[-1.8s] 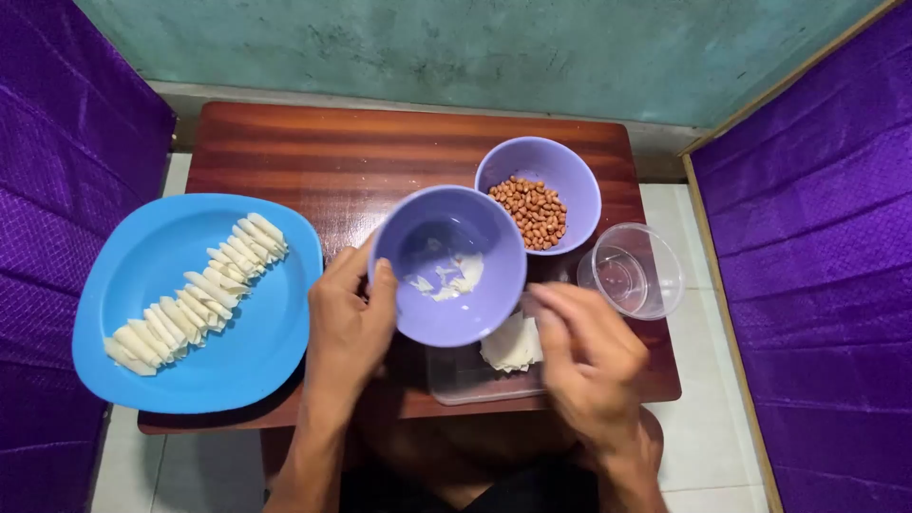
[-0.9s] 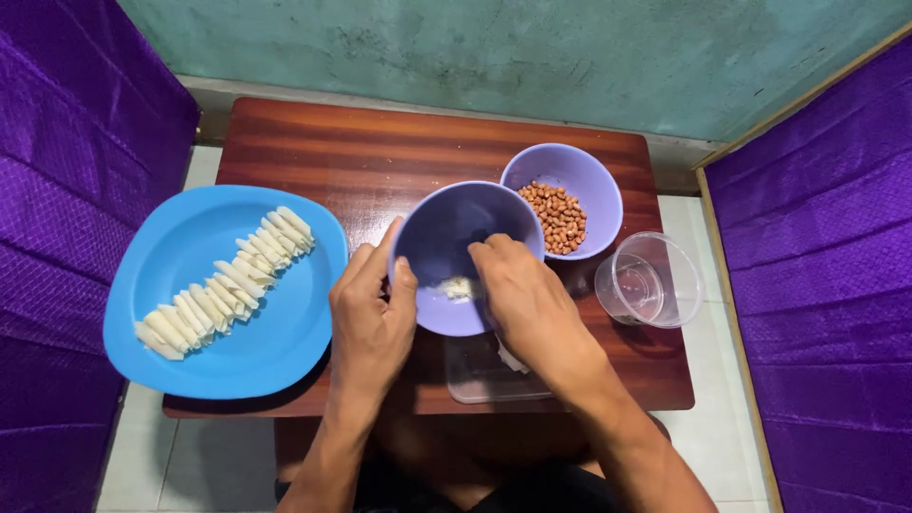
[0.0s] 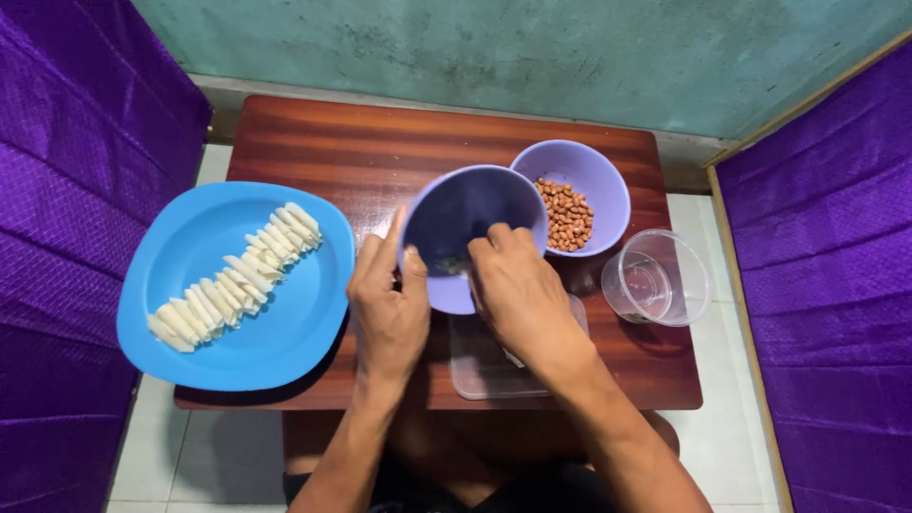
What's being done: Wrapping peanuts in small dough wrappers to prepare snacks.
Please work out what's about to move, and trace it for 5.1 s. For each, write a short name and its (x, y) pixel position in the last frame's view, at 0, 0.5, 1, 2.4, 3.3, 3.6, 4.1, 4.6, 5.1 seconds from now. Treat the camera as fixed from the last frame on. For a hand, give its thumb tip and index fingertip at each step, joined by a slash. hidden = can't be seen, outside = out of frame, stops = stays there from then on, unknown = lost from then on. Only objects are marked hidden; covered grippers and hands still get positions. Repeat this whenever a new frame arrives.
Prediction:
purple plastic bowl: (472, 239) (466, 236) (471, 233) (384, 231) (274, 263) (315, 225) (299, 238) (275, 232) (276, 238)
small pile of dough scraps: (452, 265) (442, 266) (452, 266) (391, 257) hidden hidden hidden hidden hidden
left hand: (409, 249)/(403, 202) (399, 246)/(397, 199) (407, 242)/(403, 196) (313, 242)/(303, 199) (162, 330)/(181, 340) (267, 276)/(300, 231) (339, 299)/(348, 281) (308, 315)/(308, 315) (311, 327)/(309, 343)
right hand: (477, 272)/(478, 264) (458, 260)/(461, 271) (469, 257)/(463, 267) (424, 262)/(419, 285) (343, 271)/(335, 207) (373, 264)/(354, 239) (365, 265)/(341, 256) (355, 266)/(342, 187) (362, 265)/(332, 198)

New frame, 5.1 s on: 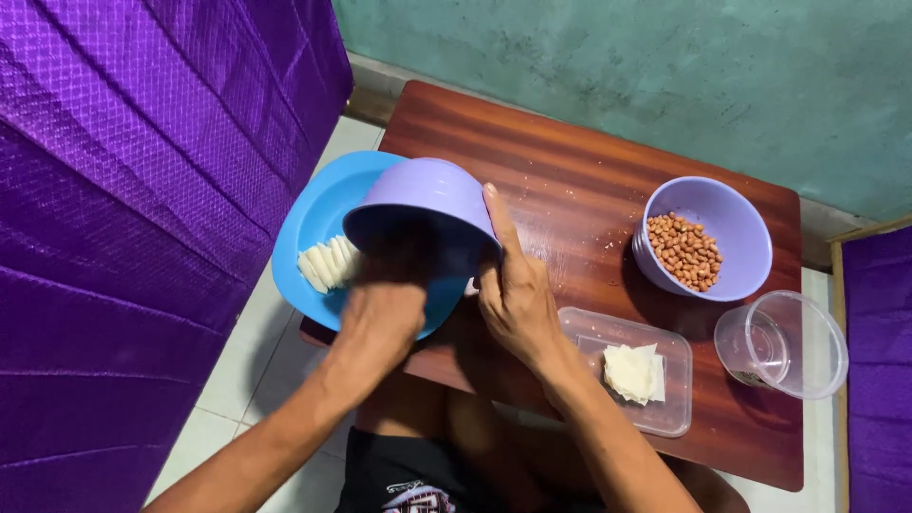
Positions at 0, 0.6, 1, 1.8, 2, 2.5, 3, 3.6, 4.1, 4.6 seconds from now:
purple plastic bowl: (423, 218) (425, 224) (422, 222) (415, 225) (405, 220) (452, 206) (447, 224) (459, 196) (455, 196) (547, 196)
left hand: (410, 308)/(404, 323) (469, 297)/(442, 311) (448, 307)/(406, 331) (423, 309)/(411, 314) (419, 274)/(429, 243) (423, 265)/(421, 272) (375, 217)/(383, 188) (408, 260)/(376, 186) (394, 256)/(371, 177) (502, 228)/(503, 221)
right hand: (494, 260)/(487, 190) (492, 256)/(481, 189) (488, 257)/(485, 194) (489, 259)/(481, 203) (475, 271)/(465, 210) (502, 237)/(504, 194) (496, 250)/(487, 225) (434, 284)/(439, 286) (450, 278)/(422, 258) (635, 291)/(617, 330)

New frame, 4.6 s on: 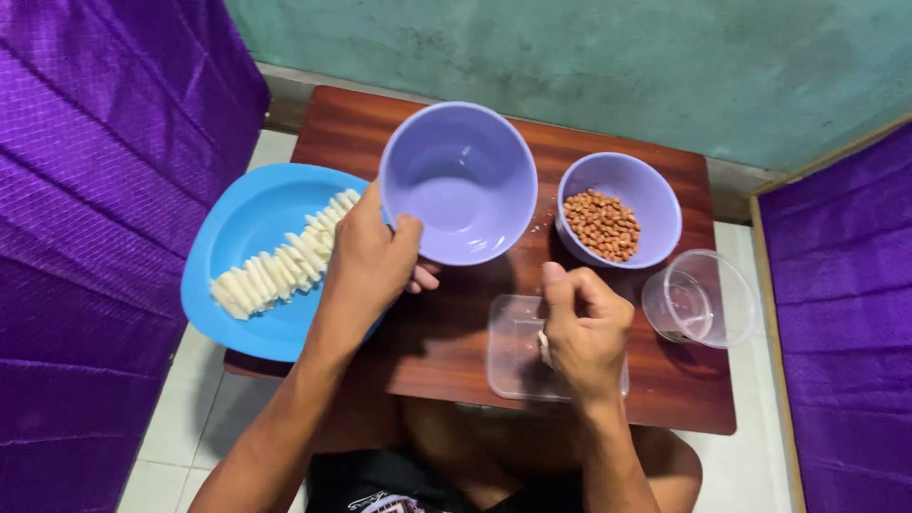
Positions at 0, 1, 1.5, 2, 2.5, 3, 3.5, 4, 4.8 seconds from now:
purple plastic bowl: (457, 184) (487, 193) stops
small pile of dough scraps: hidden (351, 281) (357, 273) (362, 285) (368, 298) stops
left hand: (411, 220)/(415, 213) (423, 297)/(422, 265) (339, 309)/(354, 280) (378, 298)/(391, 282) (339, 280)/(348, 274) (348, 294)/(363, 289) (314, 300)/(323, 300) (318, 357)/(321, 365) (323, 310)/(318, 318)
right hand: (550, 263)/(540, 304) (512, 322)/(501, 326) (374, 289)/(383, 257) (400, 299)/(405, 258) (397, 300)/(404, 260) (399, 298)/(405, 257) (398, 298)/(404, 258) (406, 293)/(414, 255) (411, 291)/(419, 263)

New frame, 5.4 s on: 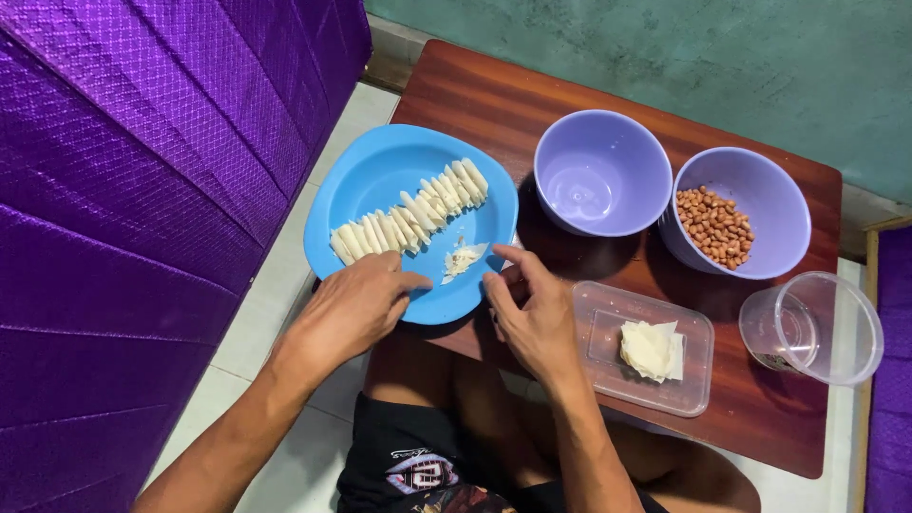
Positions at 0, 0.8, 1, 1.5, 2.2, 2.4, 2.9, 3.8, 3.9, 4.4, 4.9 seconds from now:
small pile of dough scraps: (463, 259) (463, 259) (463, 259) (463, 259) (475, 264) (481, 258) (482, 256) (476, 266) (476, 265) (421, 244) (355, 219)
left hand: (405, 293)/(418, 292) (372, 301)/(431, 288) (381, 312)/(445, 286) (382, 298)/(440, 286) (450, 283)/(481, 225) (462, 277)/(482, 208) (467, 279)/(481, 217) (446, 279)/(484, 230) (449, 281)/(487, 238) (473, 262)/(486, 254) (444, 283)/(448, 275)

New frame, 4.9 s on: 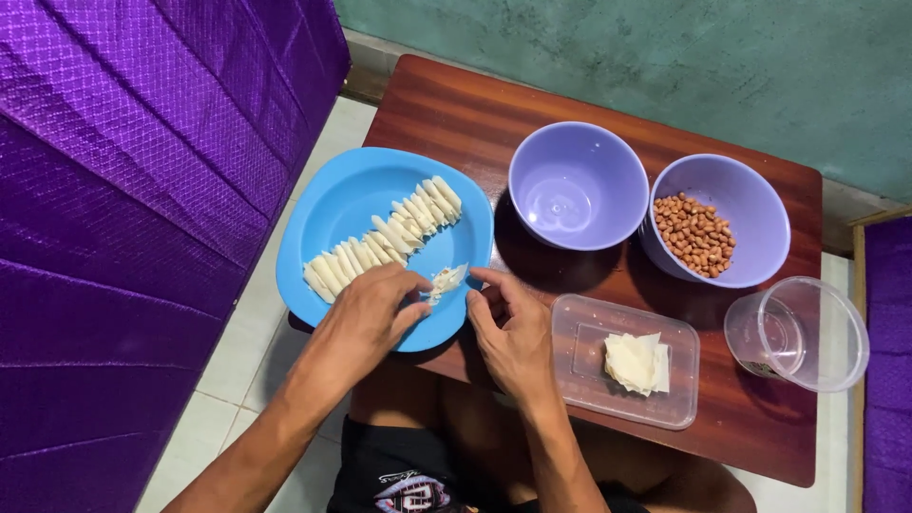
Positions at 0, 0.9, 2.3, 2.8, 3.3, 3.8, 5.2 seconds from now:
blue plastic plate: (385, 249) (382, 247) (383, 273) (374, 273) (381, 272) (384, 263) (388, 252)
left hand: (422, 304)/(426, 296) (405, 352)/(407, 323) (425, 372)/(425, 343) (444, 360)/(438, 327) (451, 362)/(453, 319) (452, 354)/(456, 312) (643, 378)/(649, 334)
right hand: (472, 296)/(470, 273) (469, 300)/(477, 271) (468, 331)/(490, 283) (471, 302)/(492, 265) (483, 290)/(485, 267) (481, 298)/(487, 270) (655, 376)/(657, 368)

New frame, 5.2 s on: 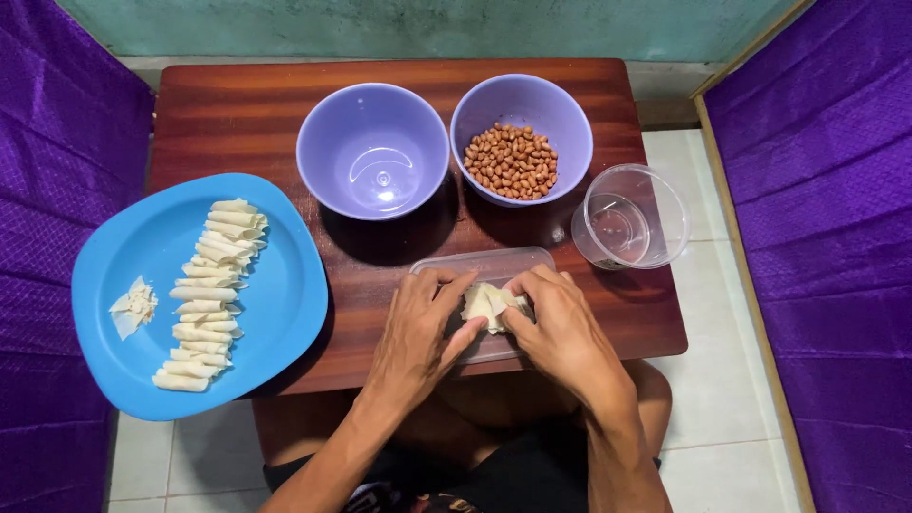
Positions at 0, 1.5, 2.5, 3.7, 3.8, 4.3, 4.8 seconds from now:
stack of dough wrappers: (489, 305) (371, 203) (386, 188) stops
single dough wrapper: hidden hidden (421, 225) (482, 281) (487, 277) (488, 280) (498, 280)
left hand: (484, 320)/(478, 276) (355, 224)/(363, 229) (382, 251)/(379, 230) (478, 263)/(485, 259) (478, 263)/(486, 258) (488, 266)/(493, 260) (492, 269)/(493, 273)
right hand: (502, 311)/(505, 302) (374, 199)/(383, 185) (455, 226)/(434, 204) (500, 273)/(505, 240) (509, 266)/(515, 238) (506, 266)/(511, 239) (502, 265)/(512, 229)

